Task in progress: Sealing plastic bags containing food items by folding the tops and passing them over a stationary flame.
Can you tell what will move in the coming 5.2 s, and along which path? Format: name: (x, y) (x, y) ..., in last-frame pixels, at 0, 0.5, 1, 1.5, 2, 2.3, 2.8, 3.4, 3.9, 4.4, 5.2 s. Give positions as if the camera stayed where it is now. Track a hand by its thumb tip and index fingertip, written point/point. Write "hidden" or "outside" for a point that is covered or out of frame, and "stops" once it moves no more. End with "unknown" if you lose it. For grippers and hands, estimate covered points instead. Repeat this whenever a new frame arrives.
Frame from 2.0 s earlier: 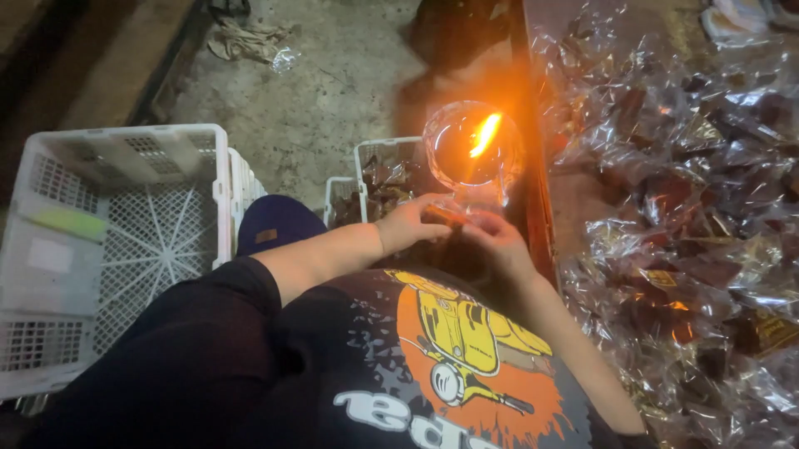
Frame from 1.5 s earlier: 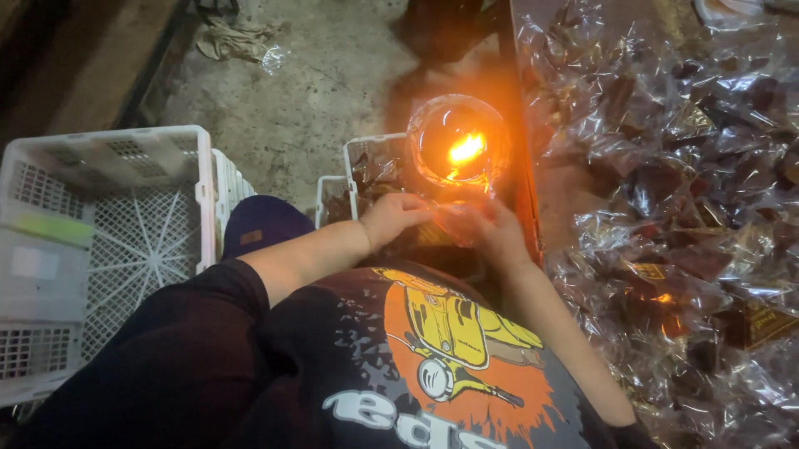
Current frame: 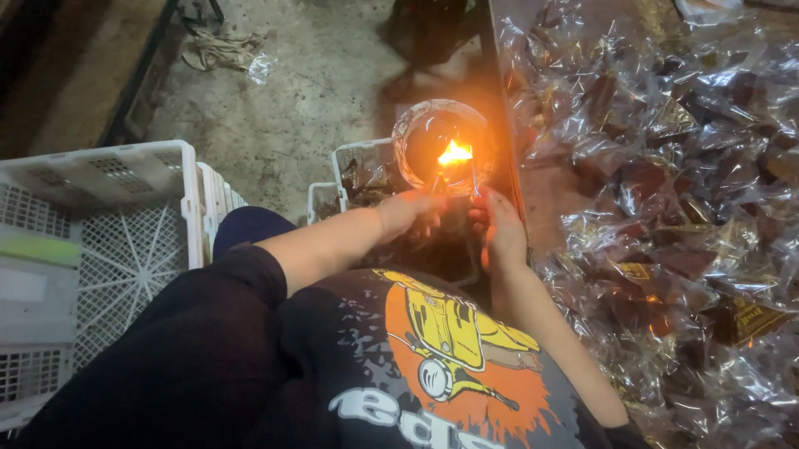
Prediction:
clear bag of brown food: (434, 206) (439, 228) hidden hidden hidden hidden hidden hidden hidden hidden hidden
clear bag of brown food: hidden hidden hidden hidden (626, 211) (694, 234) (435, 223) (442, 228) (430, 222) (427, 215) (436, 207)
left hand: (447, 201)/(443, 210) (436, 220)/(430, 198) (417, 231)/(408, 222) (406, 239)/(405, 233) (406, 239)/(407, 236) (412, 238)/(415, 231) (422, 233)/(421, 203) (430, 254)/(440, 215) (427, 226)/(422, 215) (434, 246)/(429, 245) (417, 208)/(412, 199)
right hand: (490, 194)/(482, 190) (433, 213)/(431, 230) (551, 218)/(593, 207) (720, 211)/(747, 206) (597, 201)/(621, 209) (691, 213)/(750, 240) (463, 205)/(444, 198) (436, 220)/(429, 237) (432, 232)/(430, 226) (411, 241)/(418, 240) (507, 222)/(502, 207)

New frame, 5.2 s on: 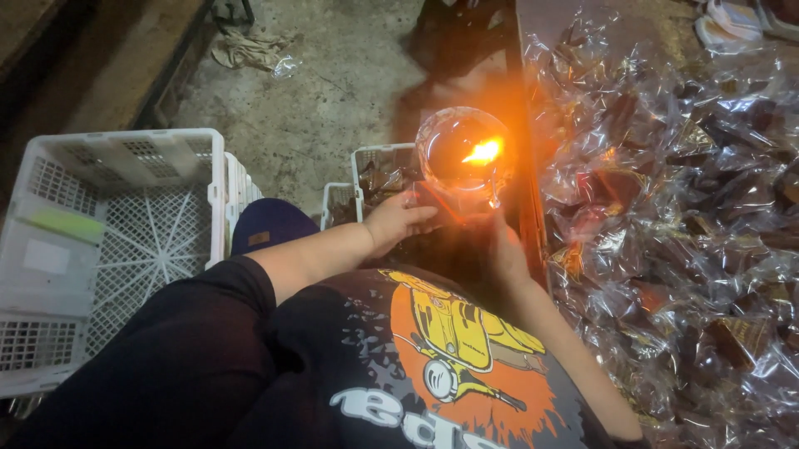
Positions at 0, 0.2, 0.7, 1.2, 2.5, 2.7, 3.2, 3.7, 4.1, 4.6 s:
clear bag of brown food: (454, 210) (450, 221) (447, 225) (449, 239) (436, 226) (452, 235) (463, 240) (445, 201) (457, 229) hidden
left hand: (437, 208)/(432, 200) (440, 207)/(438, 208) (447, 221)/(434, 220) (435, 218)/(427, 220) (431, 205)/(428, 196) (449, 244)/(453, 217) (456, 256)/(451, 251) (454, 186)/(461, 204) (451, 233)/(449, 211) (437, 228)/(418, 216)
right hand: (522, 229)/(518, 214) (457, 223)/(466, 224) (454, 229)/(461, 230) (494, 211)/(501, 200) (469, 225)/(469, 230) (473, 224)/(475, 233) (495, 213)/(488, 209) (524, 207)/(521, 199) (469, 210)/(461, 219) (555, 213)/(588, 208)

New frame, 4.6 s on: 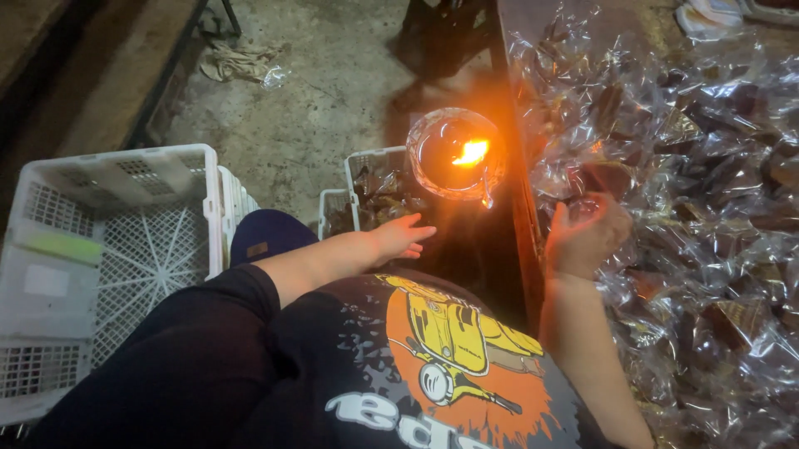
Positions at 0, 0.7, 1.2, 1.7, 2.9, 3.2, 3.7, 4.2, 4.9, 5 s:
clear bag of brown food: (584, 211) (458, 234) (457, 234) (453, 235) (443, 208) (459, 232) (434, 250) hidden hidden hidden
clear bag of brown food: (608, 178) (608, 178) (608, 178) (608, 178) (608, 178) (608, 178) (608, 178) (603, 183) (448, 225) (445, 221)
left hand: (435, 229)/(416, 218) (452, 245)/(454, 225) (454, 234)/(447, 225) (447, 240)/(448, 220) (453, 190)/(454, 211) (466, 247)/(460, 235) (446, 231)/(446, 229) (432, 230)/(430, 228) (435, 234)/(435, 213) (434, 224)/(434, 207)
right hand: (551, 208)/(584, 200) (494, 218)/(497, 219) (464, 226)/(489, 186) (461, 229)/(468, 249) (494, 208)/(489, 205) (474, 214)/(471, 217) (471, 222)/(476, 226) (622, 191)/(633, 183) (437, 220)/(450, 222) (466, 209)/(474, 217)

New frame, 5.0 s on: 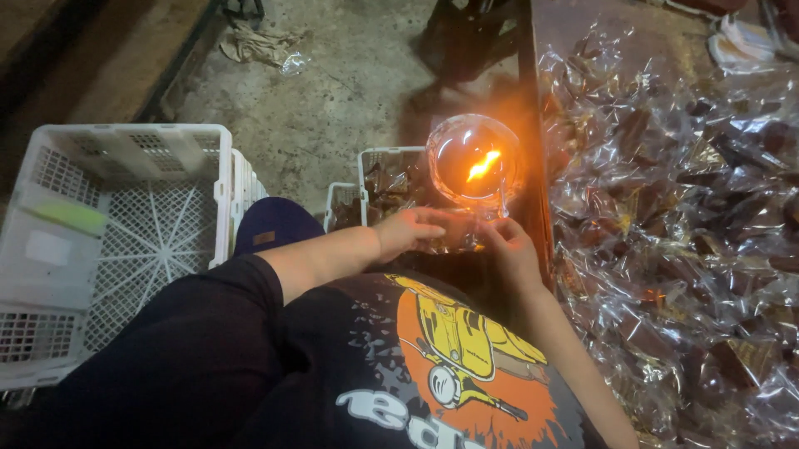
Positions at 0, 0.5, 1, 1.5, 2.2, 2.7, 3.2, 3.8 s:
clear bag of brown food: (457, 231) (469, 228) (461, 241) (455, 234) (467, 226) (475, 218) (455, 257) hidden
left hand: (444, 232)/(445, 214) (450, 231)/(448, 207) (443, 223)/(440, 225) (444, 218)/(443, 211) (465, 231)/(459, 239) (476, 212)/(472, 231) (457, 240)/(455, 228) (377, 199)/(369, 183)
right hand: (480, 221)/(487, 229) (478, 222)/(484, 225) (492, 212)/(530, 187) (464, 230)/(464, 242) (531, 210)/(525, 208) (496, 212)/(489, 215) (463, 231)/(463, 247) (490, 217)/(511, 214)

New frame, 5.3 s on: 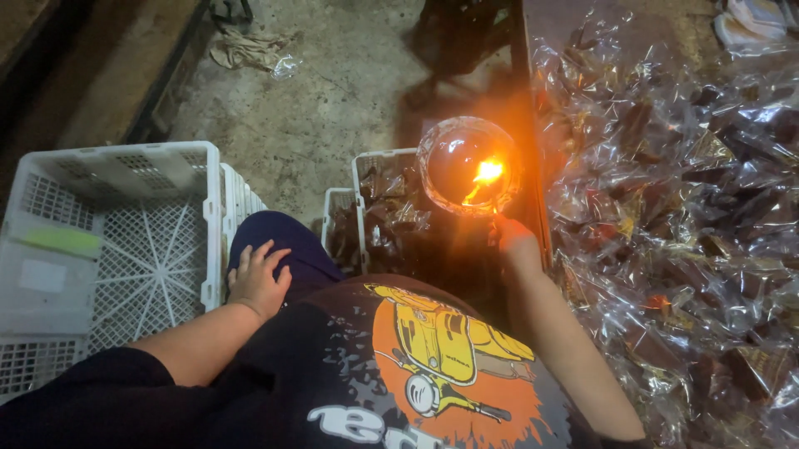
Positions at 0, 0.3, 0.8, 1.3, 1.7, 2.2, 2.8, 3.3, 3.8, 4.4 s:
thin metal wick tool: (494, 210) (493, 209) (500, 180) (501, 204) (504, 198) (511, 190) (510, 198) stops
left hand: (285, 267)/(288, 254) (286, 267)/(288, 254) (287, 266)/(289, 253) (285, 266)/(288, 253) (286, 265)/(289, 253) (287, 265)/(289, 253) (286, 264)/(288, 251) (287, 264)/(289, 251) (287, 263)/(289, 251) (397, 268)/(393, 200)
right hand: (495, 217)/(493, 229) (497, 212)/(487, 224) (508, 200)/(502, 221) (500, 213)/(499, 226) (510, 199)/(501, 220) (511, 196)/(511, 212) (511, 208)/(511, 221) (531, 217)/(527, 228) (548, 200)/(559, 191) (502, 233)/(510, 212)

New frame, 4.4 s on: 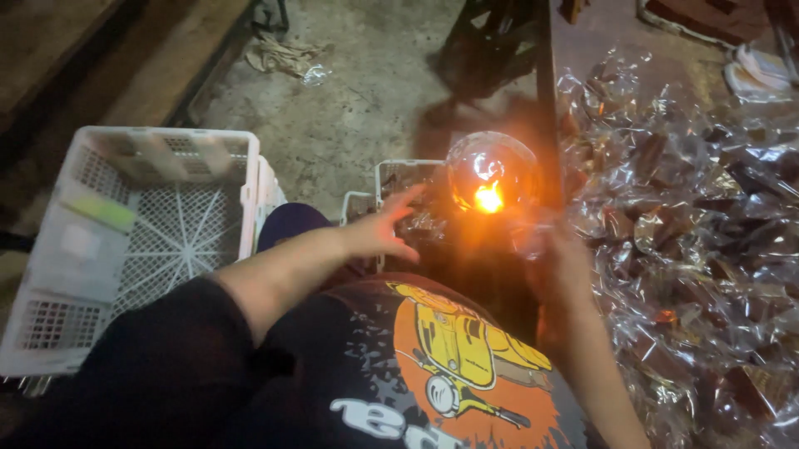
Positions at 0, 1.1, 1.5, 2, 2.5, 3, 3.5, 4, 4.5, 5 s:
clear bag of brown food: (537, 239) (465, 235) (458, 248) (471, 255) (478, 239) (485, 227) (475, 260) hidden hidden hidden
clear bag of brown food: hidden hidden hidden hidden hidden hidden hidden hidden (613, 215) (638, 218)
left hand: (418, 261)/(418, 198) (456, 239)/(452, 211) (462, 236)/(458, 225) (463, 241)/(457, 241) (482, 272)/(470, 243) (494, 226)/(486, 238) (479, 250)/(470, 236) (456, 245)/(452, 238) (451, 249)/(449, 241) (448, 250)/(444, 243)
right hand: (526, 229)/(534, 210) (467, 240)/(479, 241) (457, 248)/(459, 241) (500, 234)/(504, 218) (504, 230)/(501, 234) (515, 223)/(510, 215) (484, 239)/(490, 248) (587, 228)/(600, 217) (587, 219)/(616, 200) (624, 224)/(644, 222)

